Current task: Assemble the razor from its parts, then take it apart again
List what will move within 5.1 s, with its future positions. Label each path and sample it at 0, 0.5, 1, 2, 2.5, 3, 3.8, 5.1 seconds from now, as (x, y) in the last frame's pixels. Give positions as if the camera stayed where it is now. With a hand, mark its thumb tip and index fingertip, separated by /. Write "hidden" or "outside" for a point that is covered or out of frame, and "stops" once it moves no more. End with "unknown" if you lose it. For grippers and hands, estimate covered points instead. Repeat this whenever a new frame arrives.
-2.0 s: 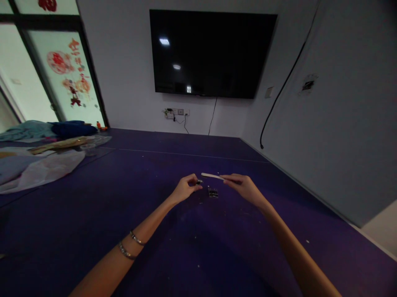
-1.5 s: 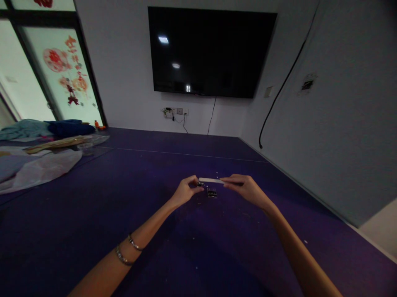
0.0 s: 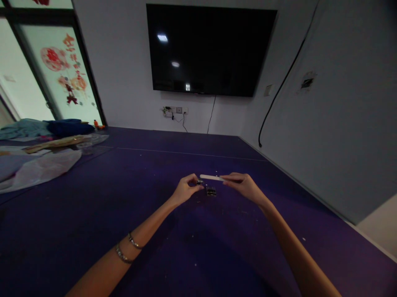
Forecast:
long flat white stick: (215, 178) (213, 180) (212, 182) (212, 182) (216, 180) (213, 184) (215, 184) (220, 185)

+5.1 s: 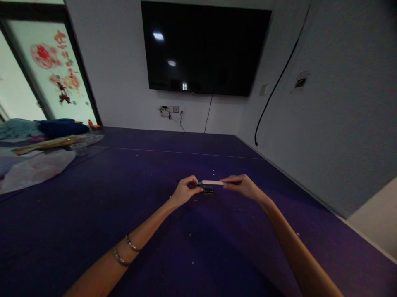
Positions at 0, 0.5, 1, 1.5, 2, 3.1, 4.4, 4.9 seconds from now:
black razor with metal head: (198, 184) (197, 184) (198, 183) (196, 185) (199, 184) (197, 178) stops
long flat white stick: (216, 183) (215, 184) (214, 180) (212, 184) (213, 180) (223, 166) (212, 200) (211, 200)
left hand: (203, 189)/(198, 188) (203, 189)/(197, 188) (203, 189)/(197, 188) (203, 189)/(197, 188) (203, 189)/(196, 188) (201, 183)/(196, 184) (196, 178)/(199, 181) (196, 179)/(199, 181)
right hand: (224, 186)/(218, 182) (223, 187)/(218, 182) (223, 184)/(217, 180) (222, 186)/(216, 182) (223, 184)/(217, 179) (227, 174)/(224, 168) (212, 198)/(210, 193) (210, 199)/(209, 192)

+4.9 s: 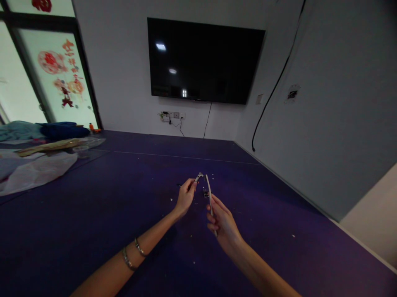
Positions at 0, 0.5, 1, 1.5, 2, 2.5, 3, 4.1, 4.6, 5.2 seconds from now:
long flat white stick: (211, 202) (210, 199) (206, 202) (206, 202) (206, 199) (203, 202) (199, 203) (220, 178) (219, 185) (216, 186)
left hand: (197, 182)/(199, 184) (197, 183)/(199, 186) (197, 184)/(199, 186) (198, 184)/(199, 186) (198, 184)/(200, 186) (197, 184)/(199, 186) (195, 183)/(197, 186) (198, 183)/(200, 184) (201, 185)/(205, 187) (203, 187)/(206, 190)
right hand: (211, 201)/(209, 195) (208, 198)/(207, 193) (206, 199)/(205, 194) (206, 198)/(205, 194) (205, 198)/(204, 194) (204, 198)/(202, 194) (201, 199)/(199, 195) (223, 182)/(220, 181) (222, 187)/(222, 194) (220, 188)/(219, 193)

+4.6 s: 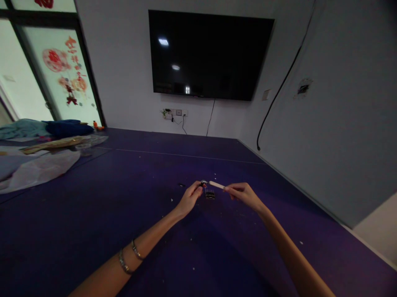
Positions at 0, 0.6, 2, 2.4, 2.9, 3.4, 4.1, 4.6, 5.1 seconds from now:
long flat white stick: (221, 186) (218, 187) (222, 181) (218, 182) (216, 193) (217, 189) (209, 195) (202, 198) (200, 198)
right hand: (225, 189)/(224, 195) (223, 190)/(221, 195) (225, 184)/(220, 189) (225, 185)/(219, 183) (224, 192)/(218, 190) (225, 190)/(219, 189) (209, 189)/(205, 189) (201, 196)/(198, 202) (199, 197)/(196, 202)

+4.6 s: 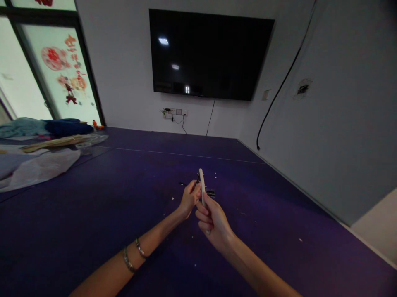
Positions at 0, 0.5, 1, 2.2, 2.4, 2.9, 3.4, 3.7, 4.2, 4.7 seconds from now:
black razor with metal head: (197, 182) (197, 183) (196, 182) (200, 181) (199, 179) (194, 181) (196, 189) (196, 192) stops
long flat white stick: (203, 196) (201, 196) (200, 200) (206, 193) (202, 204) (205, 201) (215, 172) (209, 186) stops
left hand: (203, 185)/(202, 188) (203, 186)/(202, 190) (203, 185)/(201, 189) (204, 186)/(203, 189) (204, 184)/(202, 188) (201, 182)/(199, 187) (201, 188)/(200, 189) (202, 192)/(199, 194) (203, 194)/(200, 196) (204, 194)/(200, 197)
right hand: (203, 194)/(199, 200) (201, 195)/(197, 200) (200, 198)/(195, 203) (205, 195)/(202, 201) (203, 201)/(198, 206) (204, 198)/(201, 203) (217, 177)/(215, 178) (212, 186)/(212, 190) (215, 188)/(215, 193) (214, 186)/(213, 189)

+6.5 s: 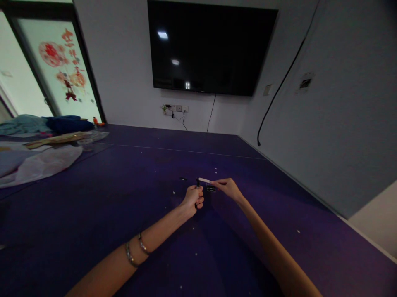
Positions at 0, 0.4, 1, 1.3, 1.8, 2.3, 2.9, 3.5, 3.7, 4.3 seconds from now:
black razor with metal head: (198, 186) (198, 177) (195, 167) (198, 171) (199, 173) stops
long flat white stick: (209, 181) (221, 169) (209, 196) (206, 202) stops
small black cylindrical razor part: (211, 187) (211, 187) (211, 187) (211, 187) (211, 187) (211, 187) (211, 185) (209, 181) (211, 176) (213, 176)
left hand: (204, 187)/(200, 189) (205, 177)/(203, 180) (200, 169)/(200, 170) (203, 174)/(202, 175) (203, 177)/(203, 177) (203, 179)/(203, 179) (204, 180)/(203, 179) (203, 181)/(203, 180) (203, 181)/(202, 180) (198, 177)/(200, 179)
right hand: (213, 182)/(212, 185) (222, 174)/(220, 173) (209, 189)/(211, 195) (205, 195)/(207, 199) (208, 190)/(211, 194) unknown

